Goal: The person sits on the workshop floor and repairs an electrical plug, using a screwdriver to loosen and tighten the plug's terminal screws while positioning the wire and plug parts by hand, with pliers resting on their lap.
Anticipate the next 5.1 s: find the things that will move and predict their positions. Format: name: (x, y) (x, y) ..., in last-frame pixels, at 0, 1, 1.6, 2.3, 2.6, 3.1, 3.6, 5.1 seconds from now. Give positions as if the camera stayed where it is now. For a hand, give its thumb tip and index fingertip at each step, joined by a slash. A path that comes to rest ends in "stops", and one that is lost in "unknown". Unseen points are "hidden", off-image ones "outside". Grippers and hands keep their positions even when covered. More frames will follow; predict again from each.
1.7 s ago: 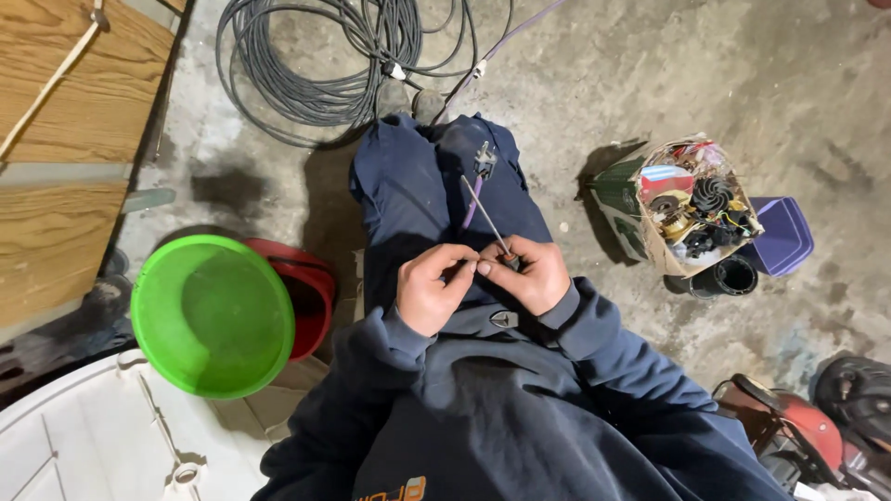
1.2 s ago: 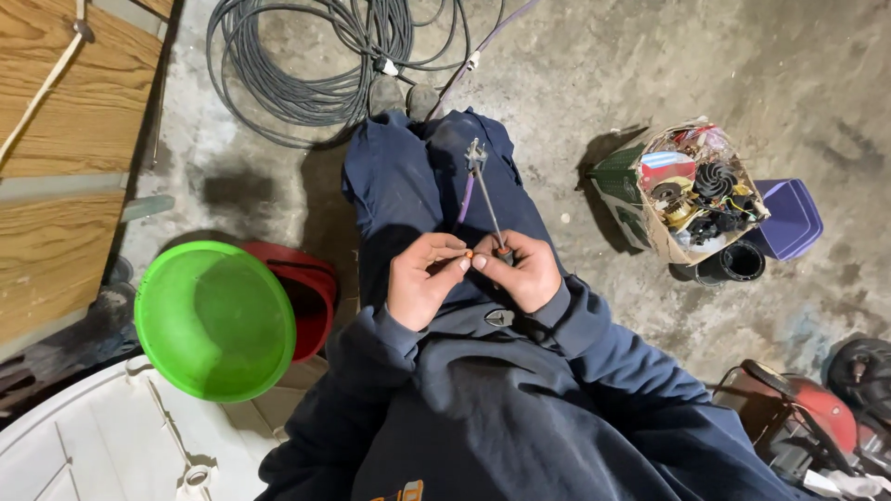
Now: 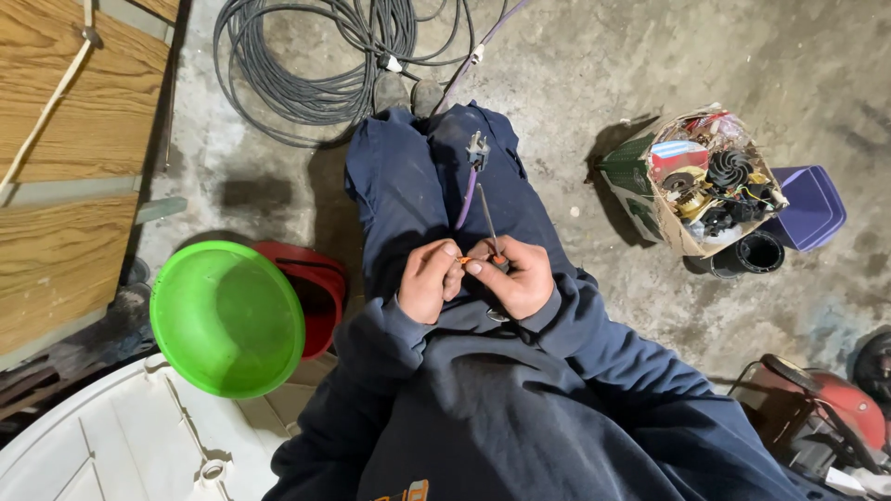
screwdriver with black and orange handle: (494, 242) (495, 246) (490, 236) (504, 248) (501, 255) (487, 257) (477, 272) (470, 278)
small orange cable clamp: (465, 260) (462, 257) (462, 262) (470, 260) (466, 261) (460, 257) (455, 262) (447, 265)
left hand: (452, 245)/(456, 269) (456, 260)/(455, 256) (463, 264)/(446, 252) (462, 263)/(455, 256) (459, 267)/(459, 257) (458, 265)/(456, 257) (449, 273)/(448, 259) (449, 276)/(446, 264)

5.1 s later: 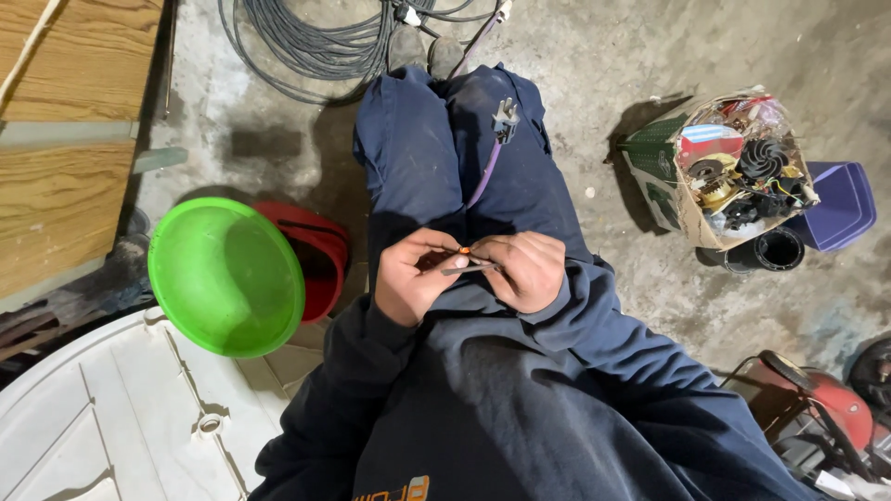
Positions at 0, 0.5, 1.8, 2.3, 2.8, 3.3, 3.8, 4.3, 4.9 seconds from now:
screwdriver with black and orange handle: (487, 267) (489, 265) (489, 261) (493, 258) (493, 248) (564, 195) (540, 156) (528, 87) (519, 77)
electrical plug on purple cable: (505, 118) (505, 118) (505, 118) (505, 118) (505, 118) (505, 118) (510, 116) (478, 70) (482, 65)
small orange cable clamp: (464, 250) (465, 250) (465, 246) (465, 248) (467, 245) (529, 210) (511, 164) (502, 105) (494, 90)
left hand: (463, 261)/(461, 248) (458, 259)/(463, 250) (464, 256)/(461, 246) (459, 255)/(457, 239) (458, 248)/(459, 238) (476, 173)/(478, 127) (503, 166)/(515, 147) (494, 108)/(487, 92) (500, 105)/(494, 84)
right hand: (482, 259)/(481, 247) (482, 258)/(481, 248) (481, 255)/(480, 243) (483, 256)/(481, 243) (481, 249)/(483, 241) (535, 218)/(537, 213) (522, 172)/(526, 160) (510, 113)/(514, 99) (502, 94)/(513, 88)

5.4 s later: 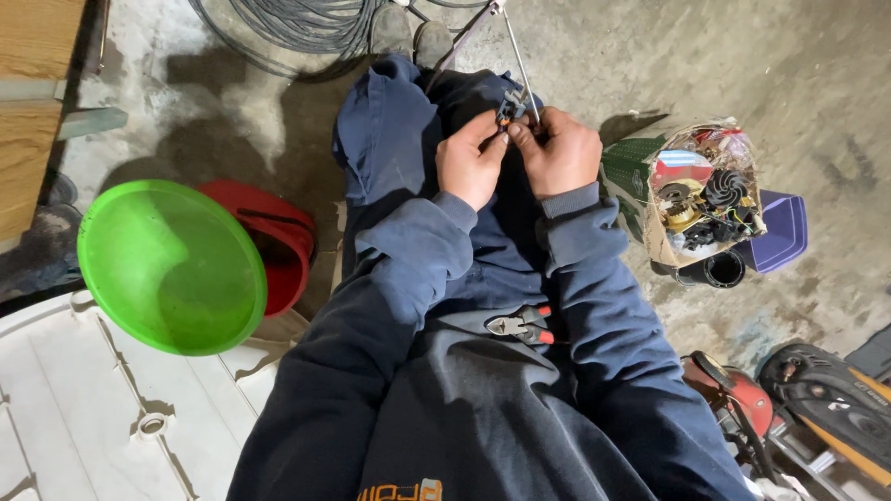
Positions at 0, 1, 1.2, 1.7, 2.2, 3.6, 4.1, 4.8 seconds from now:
screwdriver with black and orange handle: (533, 109) (545, 101) (548, 100) (542, 103) (550, 141) (547, 110) (544, 109) (617, 204)
electrical plug on purple cable: (511, 107) (514, 108) (515, 108) (509, 106) (504, 110) (517, 126) (508, 126) (600, 201)
small orange cable clamp: (504, 121) (507, 121) (505, 123) (507, 124) (509, 125) (515, 132) (516, 132) (589, 208)
left hand: (505, 134)/(503, 111) (504, 137)/(507, 112) (506, 138)/(511, 113) (500, 118)/(506, 136) (499, 121)/(513, 126) (517, 144)/(525, 123) (515, 141)/(528, 121) (595, 221)/(597, 199)
right hand: (513, 123)/(530, 122) (517, 123)/(536, 120) (517, 125)/(535, 126) (510, 125)/(529, 128) (540, 176)/(550, 131) (527, 137)/(536, 109) (523, 139)/(530, 110) (601, 217)/(622, 184)

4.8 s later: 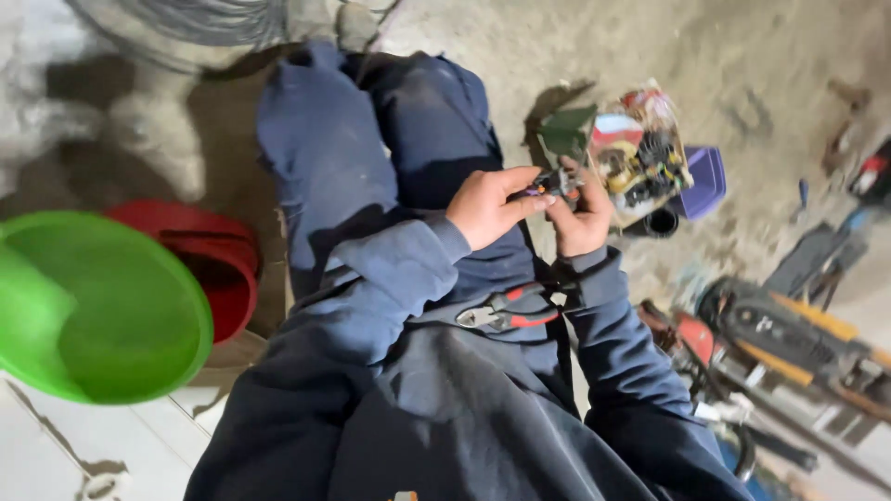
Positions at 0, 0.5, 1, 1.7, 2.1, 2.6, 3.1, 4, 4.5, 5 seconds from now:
screwdriver with black and orange handle: (564, 181) (586, 198) (579, 224) (562, 185) (562, 187) (556, 171) (552, 189) (548, 186) (548, 190) (533, 189)
electrical plug on purple cable: (554, 182) (565, 200) (551, 190) (542, 189) (541, 189) (541, 187) (540, 185) stops
small orange cable clamp: (540, 189) (557, 202) hidden hidden hidden hidden hidden hidden hidden hidden
left hand: (548, 202)/(546, 179) (554, 209)/(556, 189) (545, 204)/(549, 193) (545, 198)/(533, 193) (544, 196)/(532, 192) (540, 200)/(527, 194) (532, 196)/(524, 192) (532, 193)/(524, 187) (533, 191)/(529, 187) (536, 195)/(531, 188)
right hand: (551, 196)/(566, 161) (552, 217)/(570, 182) (568, 226)/(568, 200) (558, 200)/(555, 181) (557, 203)/(552, 185) (547, 194)/(558, 181) (541, 196)/(550, 182) (542, 188)/(540, 173) (546, 195)/(539, 176) (538, 190)/(548, 181)

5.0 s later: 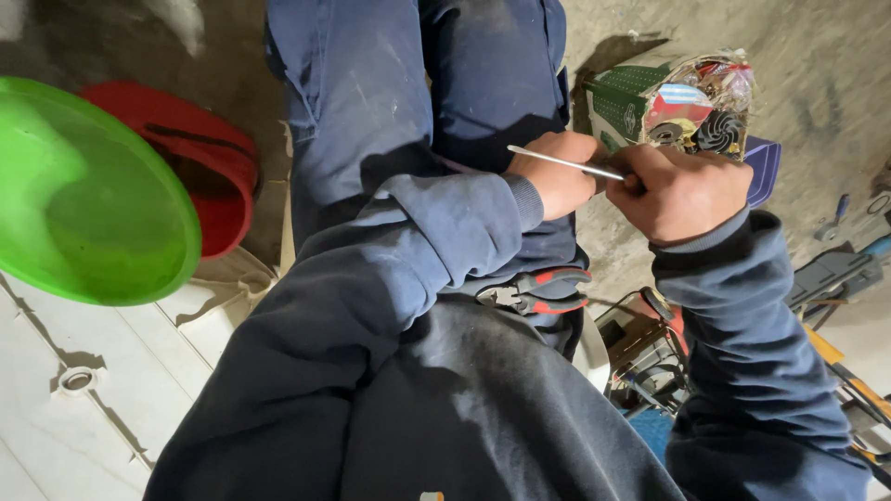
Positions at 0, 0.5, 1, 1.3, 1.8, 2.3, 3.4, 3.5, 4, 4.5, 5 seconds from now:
screwdriver with black and orange handle: (606, 174) (608, 171) (616, 177) (622, 180) (717, 168) (761, 209) (755, 201) (755, 200) (754, 201) (699, 193) (671, 181)
electrical plug on purple cable: (606, 164) (609, 164) (607, 180) (609, 181) (622, 175) stops
right hand: (611, 176)/(628, 167) (609, 185)/(634, 175) (629, 197)/(629, 175) (632, 201)/(626, 177) (740, 218)/(741, 154) (816, 261)/(799, 228) (793, 263)/(791, 219) (789, 263)/(791, 220) (793, 257)/(796, 220) (743, 235)/(743, 199) (682, 249)/(690, 182)

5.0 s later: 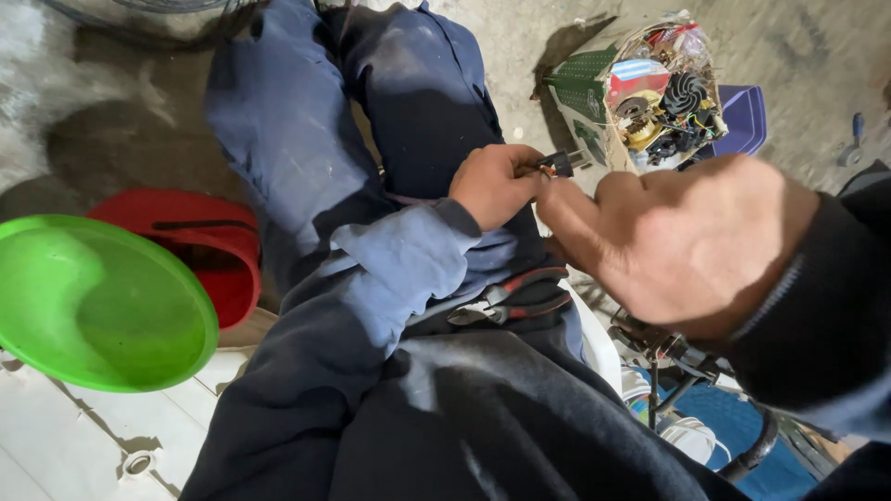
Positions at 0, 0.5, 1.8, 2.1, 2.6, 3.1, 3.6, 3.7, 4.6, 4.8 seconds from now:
screwdriver with black and orange handle: (557, 181) (561, 189) hidden hidden hidden (707, 242) (536, 208) (530, 205) (526, 188) (573, 186)
electrical plug on purple cable: (558, 164) (558, 164) (557, 156) (561, 159) (557, 149) (550, 146) (540, 125) (541, 126) (542, 110) (539, 113)
small orange cable clamp: (546, 170) (547, 168) hidden (548, 166) (544, 158) (539, 151) (529, 133) (529, 132) (531, 120) (531, 121)
left hand: (541, 180)/(542, 165) (545, 176)/(543, 164) (545, 174)/(545, 167) (538, 174)/(542, 159) (539, 169)/(542, 155) (531, 167)/(543, 153) (524, 148)/(533, 138) (526, 143)/(533, 136) (525, 132)/(532, 119) (528, 134)/(532, 123)
right hand: (587, 242)/(574, 177) (598, 242)/(580, 211) (566, 234)/(599, 187) (597, 224)/(591, 195) (539, 242)/(612, 196) (677, 263)/(678, 235) (529, 203)/(540, 143) (523, 201)/(538, 136) (514, 181)/(550, 124) (539, 171)/(558, 154)

